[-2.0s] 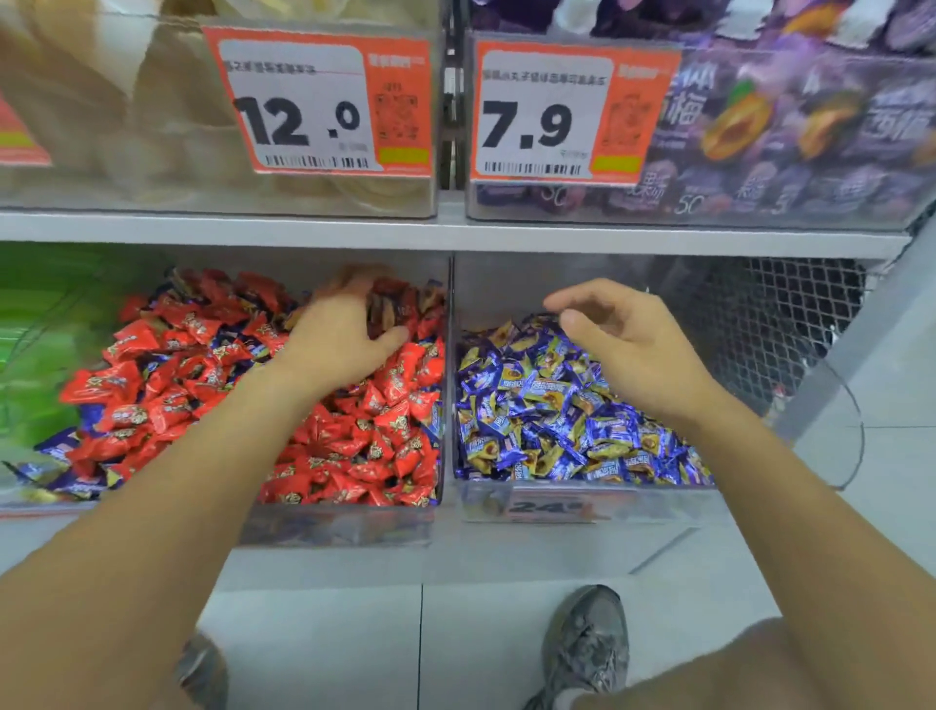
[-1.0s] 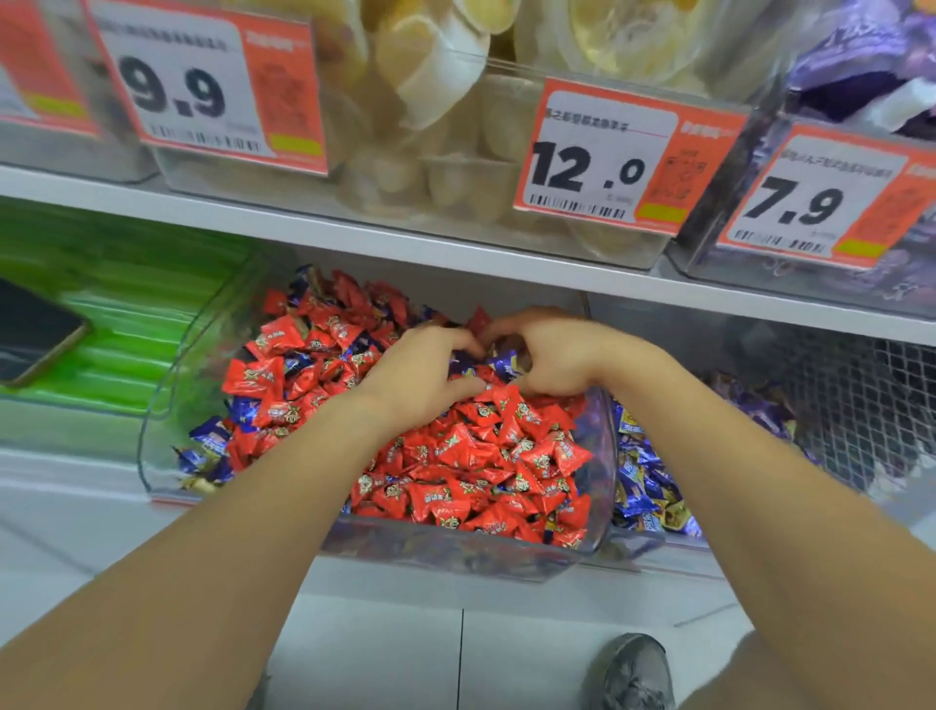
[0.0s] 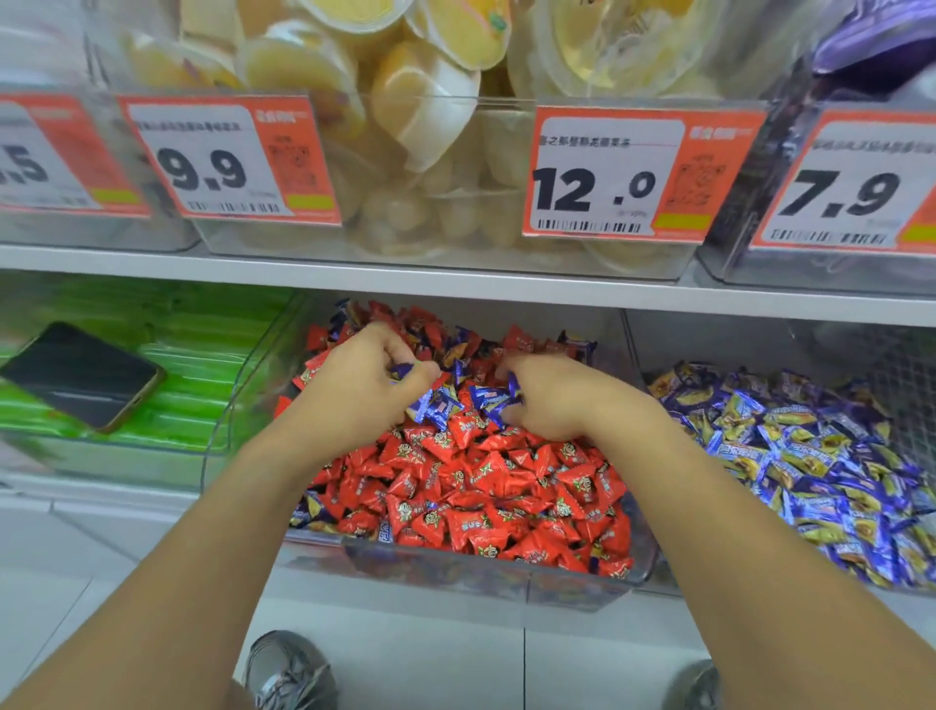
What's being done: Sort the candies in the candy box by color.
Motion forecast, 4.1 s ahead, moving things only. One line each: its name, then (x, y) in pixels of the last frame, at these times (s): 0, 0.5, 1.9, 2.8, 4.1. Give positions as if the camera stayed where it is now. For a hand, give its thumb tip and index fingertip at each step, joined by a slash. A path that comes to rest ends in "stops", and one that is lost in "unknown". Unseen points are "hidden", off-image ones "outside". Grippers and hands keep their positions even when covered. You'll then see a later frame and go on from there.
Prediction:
bunch of blue wrapped candies: (404, 372) (431, 401) hidden hidden hidden
bunch of blue wrapped candies: (500, 398) (494, 390) (802, 414) hidden hidden
left hand: (437, 361)/(411, 365) (449, 426)/(445, 393) (750, 439)/(777, 353) (428, 404)/(430, 428) (440, 409)/(431, 358)
right hand: (501, 408)/(503, 376) (488, 409)/(496, 377) (795, 416)/(802, 366) (436, 396)/(435, 352) (441, 415)/(433, 349)

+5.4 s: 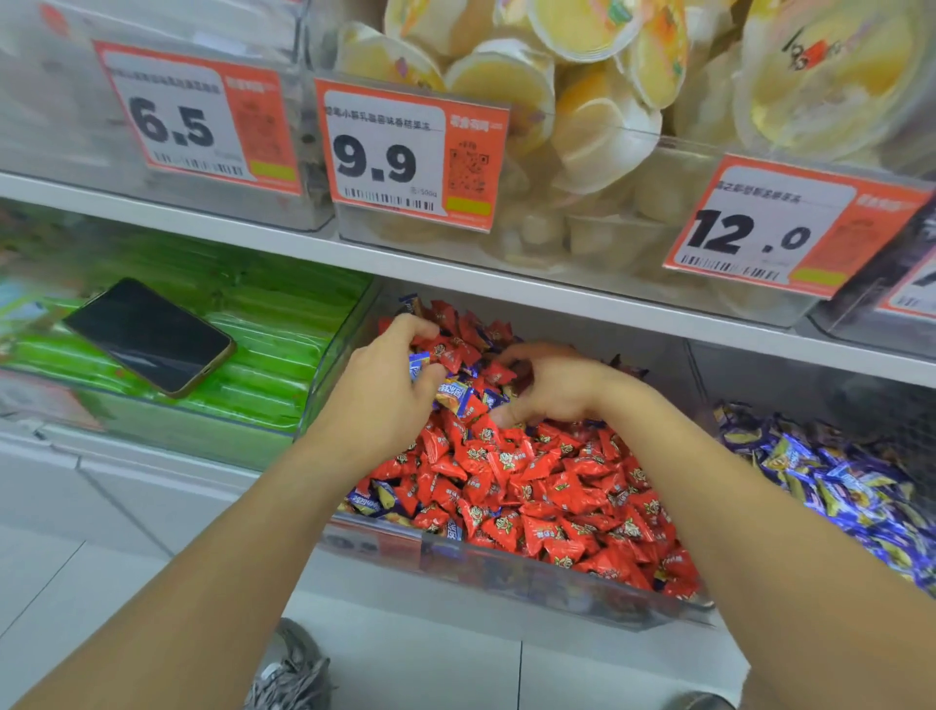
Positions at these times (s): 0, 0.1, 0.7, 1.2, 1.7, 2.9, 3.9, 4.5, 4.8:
bunch of blue wrapped candies: (436, 379) (441, 372) (460, 393) (505, 406) (538, 409) hidden hidden hidden hidden
handful of red and blue candies: hidden hidden hidden hidden hidden hidden (406, 369) (552, 413) (553, 411)
left hand: (440, 359)/(439, 334) (442, 349)/(449, 340) (463, 370)/(471, 372) (500, 369)/(511, 385) (548, 423)/(550, 398) (751, 429)/(756, 376) (439, 407)/(356, 359) (540, 430)/(515, 384) (552, 421)/(541, 399)
right hand: (487, 422)/(492, 366) (483, 418)/(492, 371) (504, 409)/(503, 393) (511, 392)/(515, 392) (541, 427)/(552, 394) (899, 458)/(895, 423) (402, 402)/(389, 367) (546, 453)/(522, 387) (568, 443)/(540, 384)

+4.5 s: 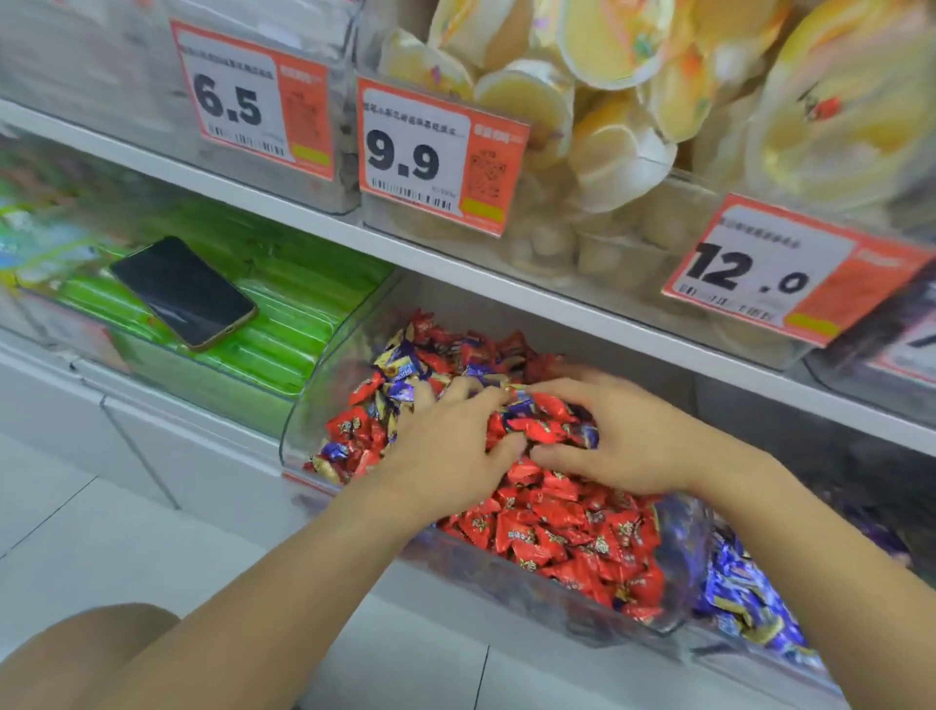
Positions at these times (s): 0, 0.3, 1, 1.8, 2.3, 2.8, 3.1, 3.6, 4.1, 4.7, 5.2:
bunch of blue wrapped candies: hidden hidden hidden (473, 354) (525, 423) (482, 355) (505, 410) (475, 359) (471, 354) (560, 380) (813, 485)
bunch of blue wrapped candies: hidden hidden hidden (570, 424) (629, 396) (589, 428) (637, 406) (525, 438) (559, 423) (612, 402) (896, 510)
left hand: (526, 435)/(512, 388) (536, 427)/(533, 406) (473, 402)/(499, 387) (490, 367)/(482, 350) (554, 445)/(530, 410) (496, 361)/(480, 337) (525, 439)/(514, 390) (495, 366)/(484, 365) (491, 355)/(484, 362) (584, 390)/(581, 389) (840, 517)/(836, 467)
right hand: (528, 457)/(517, 392) (547, 450)/(534, 391) (573, 446)/(585, 375) (553, 430)/(545, 401) (605, 405)/(622, 401) (596, 432)/(582, 411) (628, 410)/(607, 406) (516, 445)/(507, 419) (516, 409)/(519, 414) (582, 388)/(571, 379) (841, 516)/(859, 478)

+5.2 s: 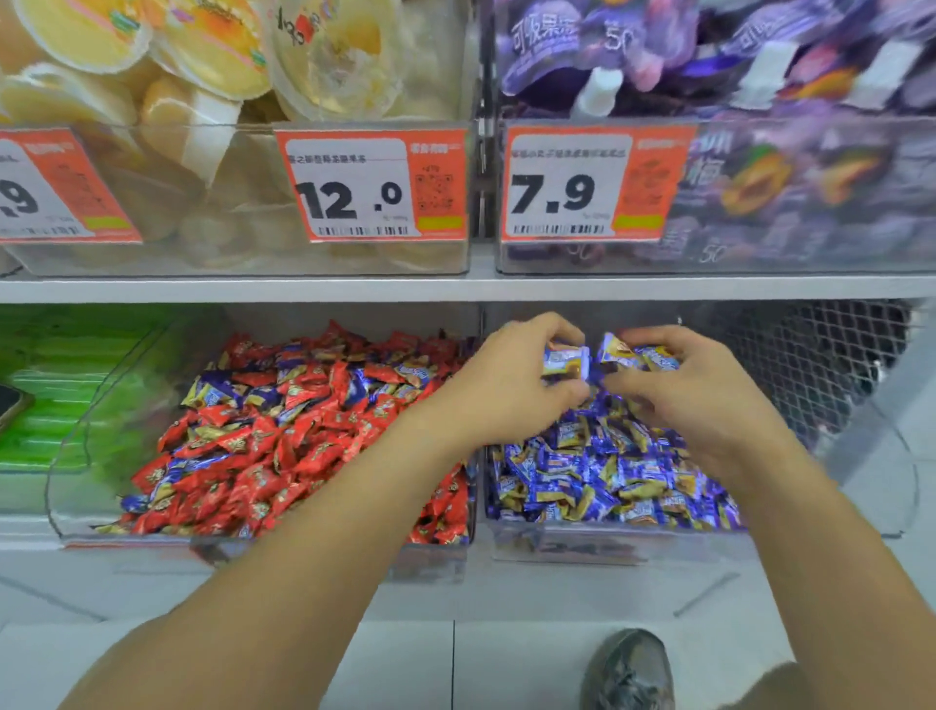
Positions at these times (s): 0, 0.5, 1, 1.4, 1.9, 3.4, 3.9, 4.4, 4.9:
bunch of blue wrapped candies: hidden hidden (338, 388) (368, 356) (386, 366) (416, 368) (402, 340) (408, 356) (410, 333)
bunch of blue wrapped candies: hidden hidden hidden (320, 383) (321, 385) (344, 404) (335, 404) (304, 367) (330, 375)
left hand: (589, 381)/(582, 338) (358, 394)/(338, 361) (267, 396)/(246, 396) (332, 388)/(328, 345) (333, 382)/(337, 361) (345, 406)/(335, 396) (341, 415)/(339, 394) (310, 383)/(300, 366) (332, 386)/(322, 377)
right hand: (597, 379)/(607, 340) (500, 365)/(484, 354) (328, 410)/(320, 369) (355, 357)/(349, 338) (396, 363)/(369, 371) (397, 412)/(399, 360) (376, 352)/(407, 352) (397, 369)/(398, 355) (382, 347)/(419, 336)

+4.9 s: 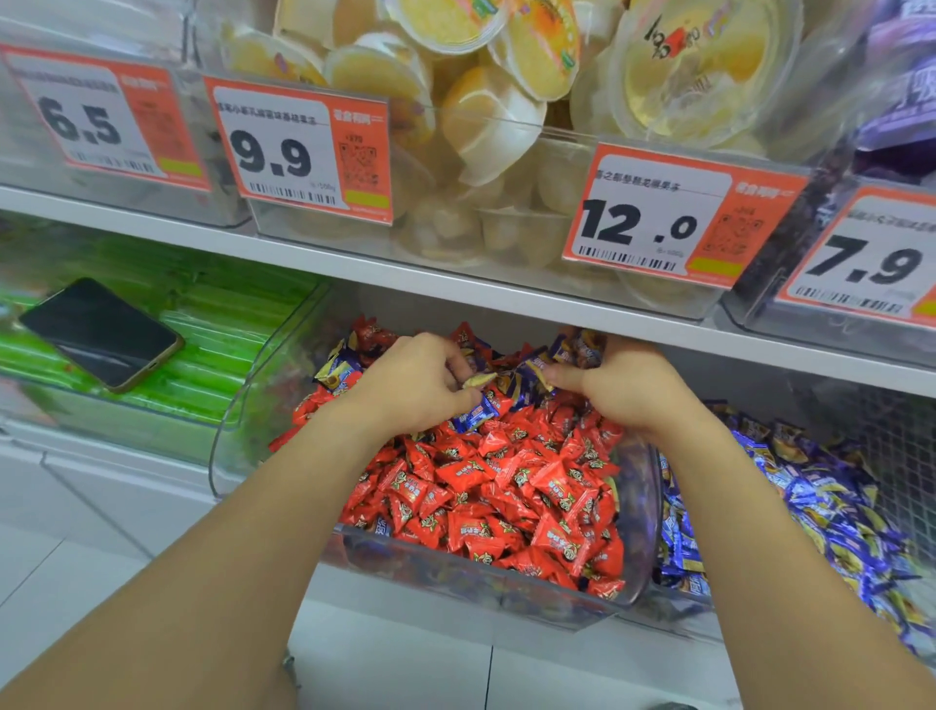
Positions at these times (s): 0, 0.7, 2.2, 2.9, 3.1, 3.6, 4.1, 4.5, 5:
bunch of blue wrapped candies: (477, 384) (470, 346) hidden hidden hidden hidden hidden hidden hidden
bunch of blue wrapped candies: hidden hidden hidden (408, 380) (400, 384) (458, 392) (492, 422) (486, 432) (491, 433)
left hand: (479, 396)/(467, 383) (480, 343)/(463, 353) (659, 435)/(663, 429) (413, 408)/(377, 421) (398, 412)/(367, 400) (412, 433)/(416, 380) (382, 372)/(393, 357) (389, 379)/(400, 366) (411, 425)/(391, 404)
right hand: (540, 367)/(570, 362) (538, 374)/(565, 375) (784, 419)/(779, 403) (412, 420)/(393, 338) (395, 425)/(379, 362) (452, 412)/(452, 405) (477, 419)/(458, 397) (517, 375)/(479, 357) (463, 454)/(467, 422)

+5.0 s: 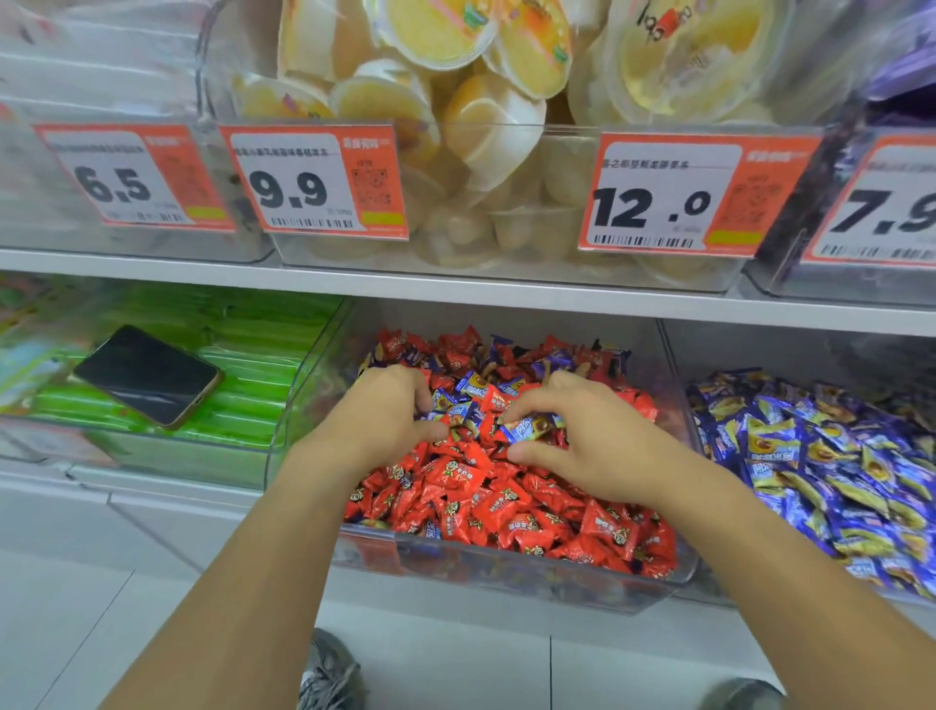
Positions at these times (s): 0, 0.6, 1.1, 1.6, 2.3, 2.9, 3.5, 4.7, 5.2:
bunch of blue wrapped candies: (526, 427) (531, 393) (556, 360) (644, 396) hidden hidden hidden hidden hidden
bunch of blue wrapped candies: (439, 413) (461, 405) (440, 358) (569, 375) hidden hidden hidden hidden hidden
bunch of blue wrapped candies: hidden hidden hidden hidden hidden (548, 408) (537, 374) (530, 375) (551, 375)
left hand: (446, 428)/(425, 411) (476, 411)/(476, 392) (447, 355)/(460, 351) (613, 364)/(612, 370) (806, 398)/(784, 365) (535, 445)/(499, 419) (442, 357)/(448, 358) (419, 346)/(430, 348) (432, 355)/(431, 354)
right hand: (501, 451)/(501, 420) (511, 408)/(504, 379) (547, 347)/(556, 368) (645, 333)/(599, 368) outside/(872, 404) (552, 418)/(544, 393) (544, 351)/(516, 353) (519, 361)/(519, 360) (537, 359)/(527, 363)

